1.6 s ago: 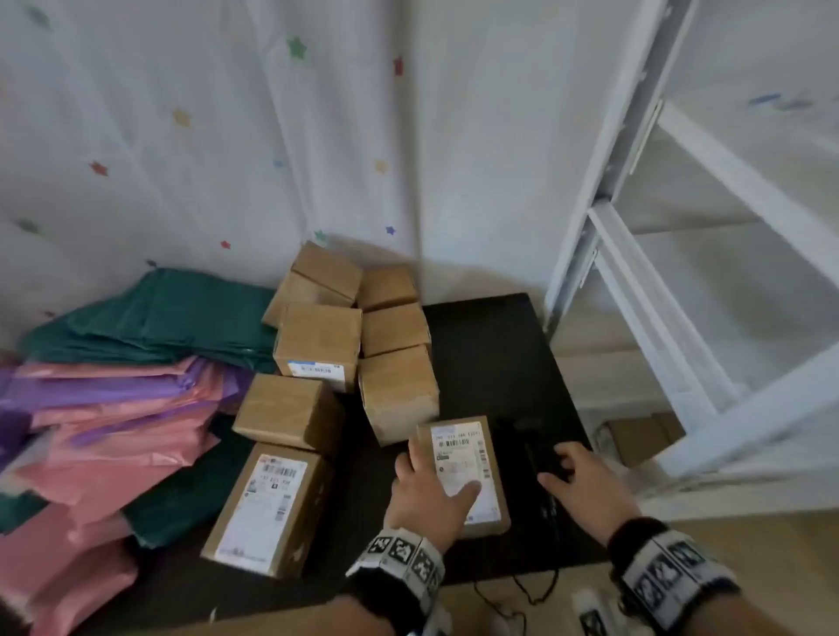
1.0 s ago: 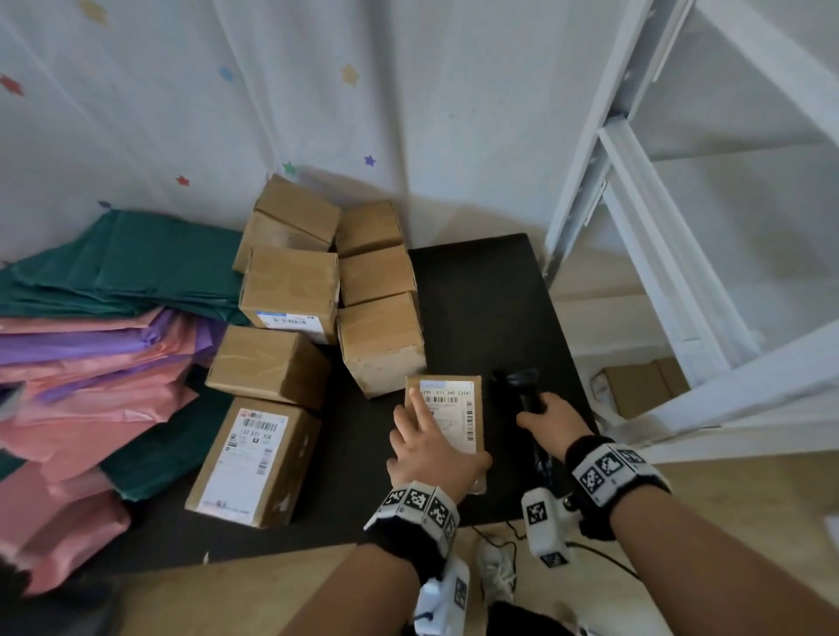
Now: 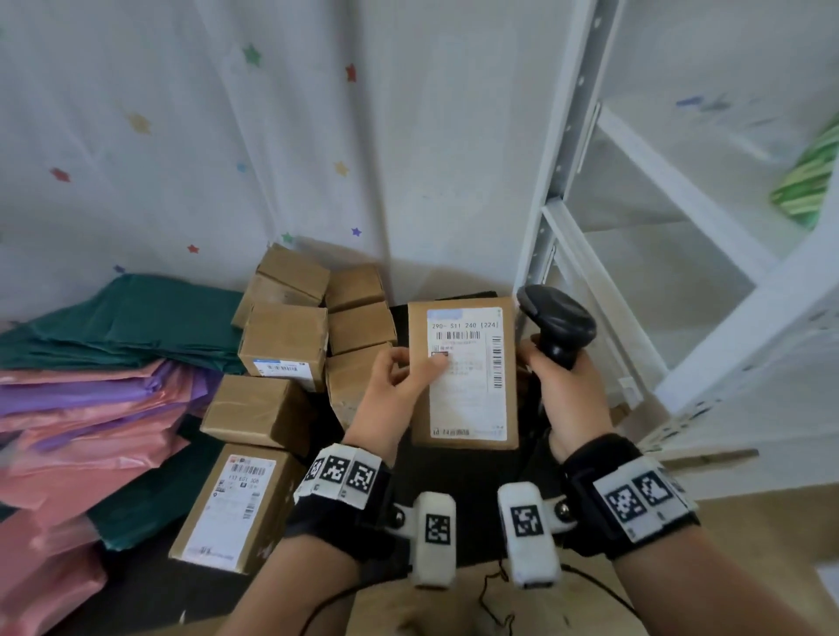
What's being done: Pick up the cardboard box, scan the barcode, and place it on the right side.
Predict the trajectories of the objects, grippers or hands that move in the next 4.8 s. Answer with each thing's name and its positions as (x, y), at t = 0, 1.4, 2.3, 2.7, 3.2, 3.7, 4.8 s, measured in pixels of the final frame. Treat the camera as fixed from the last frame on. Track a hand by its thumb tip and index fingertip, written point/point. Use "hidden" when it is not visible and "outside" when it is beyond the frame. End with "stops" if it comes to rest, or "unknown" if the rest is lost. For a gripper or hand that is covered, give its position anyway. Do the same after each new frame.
black handheld barcode scanner: (557, 334) (422, 294) (523, 321) (549, 329) (550, 334) (506, 315) (484, 374)
cardboard box with pale blue-marked label: (463, 374) (346, 270) (449, 278) (478, 312) (495, 292) stops
cardboard box with blue-marked label: (354, 382) (354, 382) (354, 382) (354, 382) (354, 382) (354, 382) (400, 450)
left hand: (448, 360)/(423, 352) (353, 286)/(339, 278) (445, 276)/(434, 295) (467, 309)/(458, 324) (482, 316)/(472, 314) (390, 310)/(393, 298) (389, 453)/(352, 430)
right hand: (521, 339)/(521, 343) (392, 308)/(404, 311) (498, 322)/(510, 327) (527, 332)/(532, 343) (531, 338)/(537, 347) (483, 323)/(489, 329) (464, 386)/(476, 386)

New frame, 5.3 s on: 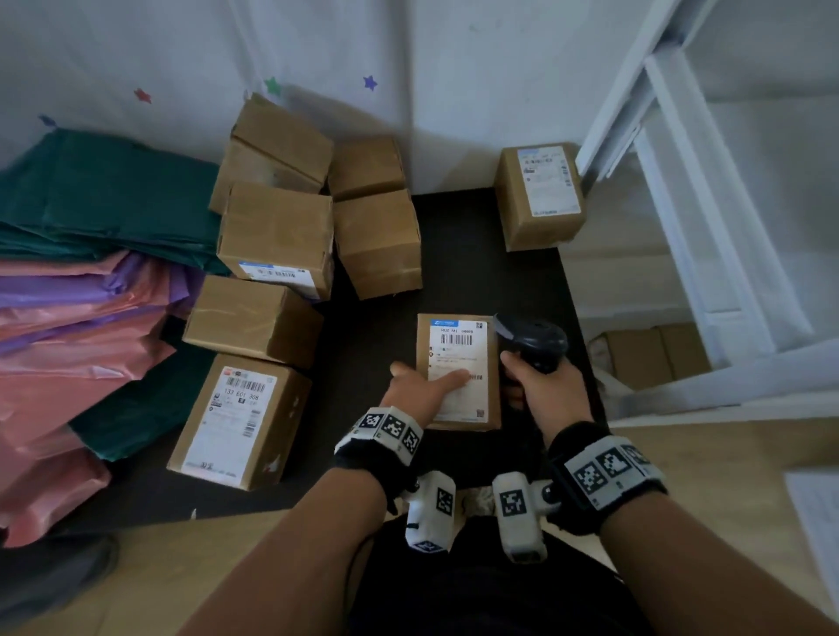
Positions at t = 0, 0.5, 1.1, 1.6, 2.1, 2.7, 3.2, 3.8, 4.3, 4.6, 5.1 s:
black handheld barcode scanner: (534, 348) (581, 295) (567, 269) (585, 263) (620, 248) (633, 237) (647, 233) (599, 236) (581, 262) (599, 272) (612, 287)
cardboard box with blue-marked label: (458, 370) (489, 307) (481, 233) (487, 232) (545, 190) (550, 191) (594, 122) (583, 140) stops
cardboard box with red-marked label: (379, 243) (379, 243) (379, 243) (379, 243) (379, 243) (379, 243) (379, 243) (377, 232) (390, 250) (394, 253) (455, 266)
left hand: (463, 373)/(409, 368) (484, 327)/(434, 294) (477, 256)/(425, 233) (478, 255)/(427, 229) (522, 224)/(473, 203) (519, 224)/(471, 203) (551, 166)/(529, 173) (413, 227)/(385, 200) (435, 267)/(395, 222) (438, 276)/(388, 199) (490, 298)/(437, 197)
right hand: (499, 353)/(509, 353) (542, 307)/(554, 310) (534, 277)/(544, 299) (552, 273)/(560, 287) (586, 252)/(591, 264) (597, 241)/(603, 259) (618, 234)/(621, 252) (566, 237)/(577, 248) (547, 270)/(557, 278) (565, 280)/(574, 290) (578, 291)/(585, 301)

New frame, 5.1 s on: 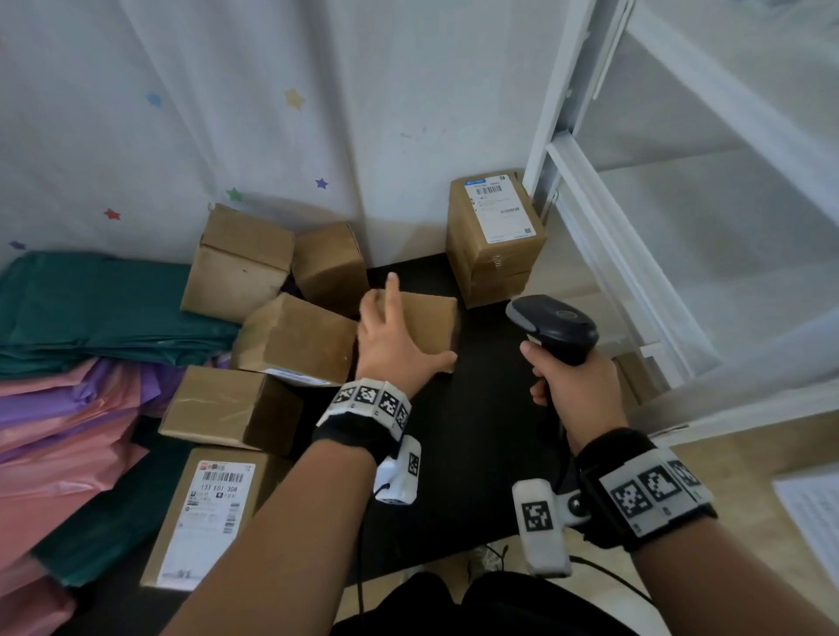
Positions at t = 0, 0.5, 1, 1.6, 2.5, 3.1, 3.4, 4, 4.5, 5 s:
black handheld barcode scanner: (556, 334) (556, 370) (545, 371) (520, 307) (515, 300) (593, 265) (590, 263) (504, 316) (514, 335) (478, 358)
cardboard box with red-marked label: (417, 330) (466, 385) (485, 385) (422, 282) (422, 277) (508, 177) (510, 173) (512, 187) stops
cardboard box with blue-marked label: (296, 341) (296, 341) (296, 341) (296, 341) (296, 341) (320, 353) (331, 358) (352, 369) (402, 368) (398, 342)
left hand: (452, 357)/(391, 274) (462, 394)/(431, 369) (472, 397)/(446, 391) (420, 309)/(378, 292) (418, 303)/(374, 290) (495, 180)/(486, 203) (490, 179)/(485, 200) (354, 381)/(360, 317) (399, 382)/(364, 326) (383, 360)/(361, 339)
right hand: (527, 342)/(536, 349) (527, 378)/(537, 378) (516, 377)/(530, 376) (486, 315)/(496, 315) (483, 308)/(493, 306) (561, 264)/(574, 264) (558, 265)/(570, 265) (475, 323)/(488, 322) (485, 343)/(497, 345) (450, 371)/(462, 367)

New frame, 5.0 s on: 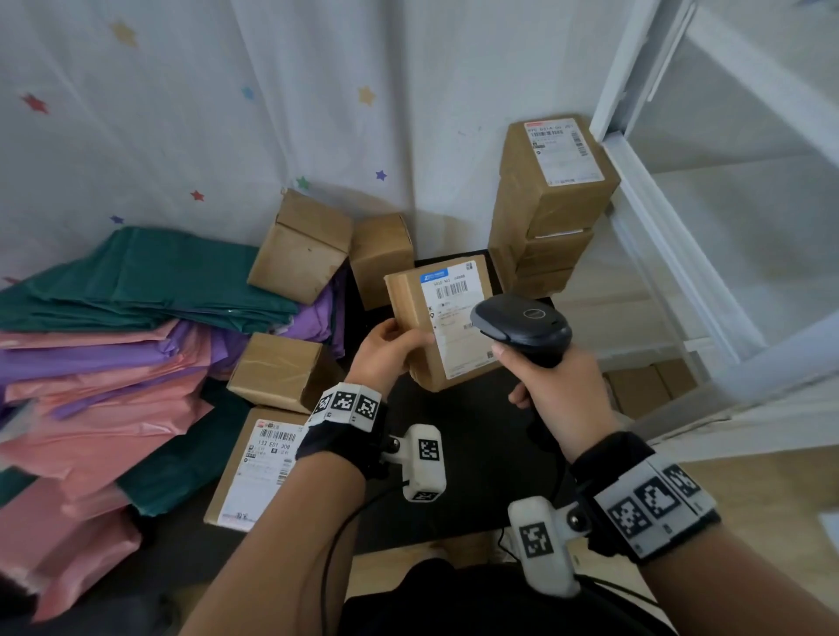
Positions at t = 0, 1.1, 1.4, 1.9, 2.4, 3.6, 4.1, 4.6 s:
black handheld barcode scanner: (524, 336) (550, 312) (642, 255) (662, 250) (624, 280) (427, 460) (489, 394) (518, 325)
cardboard box with blue-marked label: (446, 321) (448, 276) (529, 149) (577, 112) stops
cardboard box with large white label: (260, 469) (260, 469) (260, 469) (260, 469) (260, 469) (318, 499) (406, 383) (450, 337)
left hand: (432, 336)/(410, 319) (430, 290)/(416, 283) (499, 155)/(496, 177) (579, 130)/(550, 130) (501, 210)/(492, 184) (334, 539)/(272, 465) (420, 410)/(355, 367) (419, 322)/(403, 328)
right hand: (498, 346)/(508, 344) (522, 322)/(530, 320) (603, 259)/(615, 263) (629, 252)/(635, 260) (593, 285)/(598, 292) (400, 471)/(419, 464) (452, 404)/(468, 398) (488, 339)/(502, 331)

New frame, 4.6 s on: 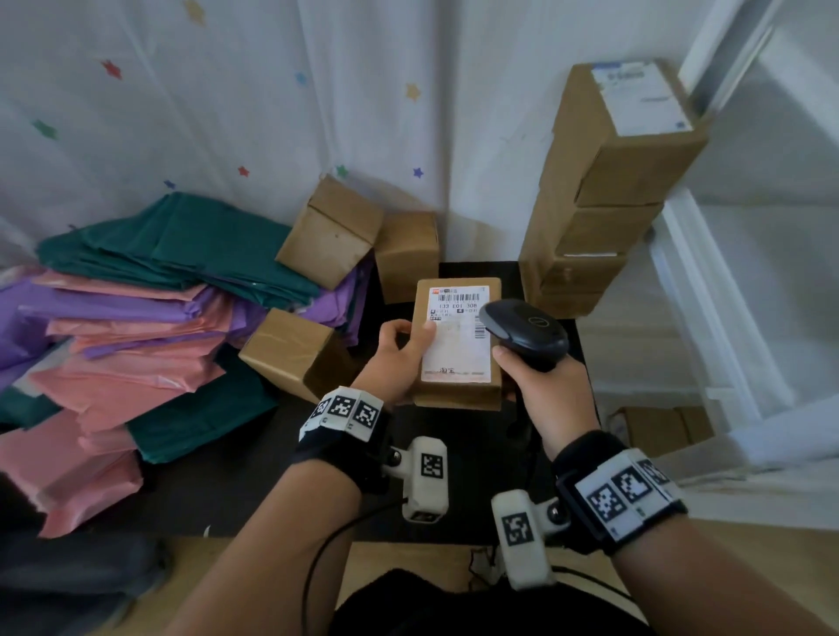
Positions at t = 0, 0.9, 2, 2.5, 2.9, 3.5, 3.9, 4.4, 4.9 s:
black handheld barcode scanner: (527, 340) (494, 314) (566, 325) (569, 318) (506, 317) (435, 328) (494, 348) (482, 371) (473, 319)
cardboard box with large white label: (458, 341) (432, 293) (484, 285) (500, 259) (477, 261) stops
taped cardboard box with red-marked label: (296, 355) (296, 355) (296, 355) (296, 355) (296, 355) (332, 354) (420, 357) (440, 377) (424, 321)
left hand: (429, 321)/(414, 325) (429, 312)/(417, 301) (474, 296)/(463, 309) (484, 285)/(468, 273) (400, 290)/(397, 259) (347, 353)/(285, 292) (409, 411)/(376, 335) (418, 377)/(405, 380) (412, 351)/(392, 334)
right hand: (494, 348)/(510, 343) (467, 320)/(479, 319) (537, 326)/(551, 328) (542, 322)/(552, 321) (479, 323)/(493, 321) (413, 336)/(429, 329) (467, 353)/(482, 352) (453, 374)/(468, 378) (447, 326)/(467, 320)

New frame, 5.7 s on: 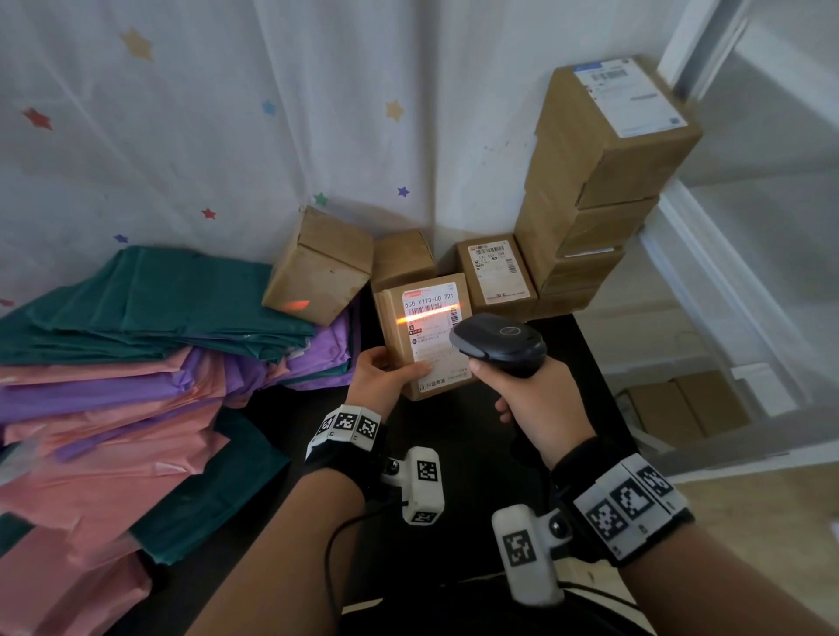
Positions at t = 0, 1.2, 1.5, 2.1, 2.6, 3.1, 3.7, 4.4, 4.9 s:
black handheld barcode scanner: (501, 349) (602, 308) (563, 298) (490, 311) (473, 258) (511, 267) (507, 272) (480, 292) (507, 284)
taped cardboard box with red-marked label: (429, 336) (515, 227) (496, 221) stops
worn cardboard box with blue-marked label: (319, 266) (319, 266) (319, 266) (316, 260) (376, 251) (424, 263) (424, 258) (395, 264) (408, 258)
left hand: (436, 367)/(398, 351) (496, 257)/(469, 259) (448, 254)/(445, 227) (365, 279)/(292, 224) (394, 282)/(292, 200) (378, 243)/(377, 251) (408, 303)/(373, 271) (390, 313)/(349, 277) (403, 302)/(369, 272)
right hand: (473, 359)/(489, 357) (571, 306)/(590, 310) (532, 298)/(554, 299) (461, 317)/(480, 313) (436, 238)/(450, 248) (473, 262)/(484, 254) (474, 278)/(492, 262) (449, 299)/(463, 298) (472, 291)/(488, 285)

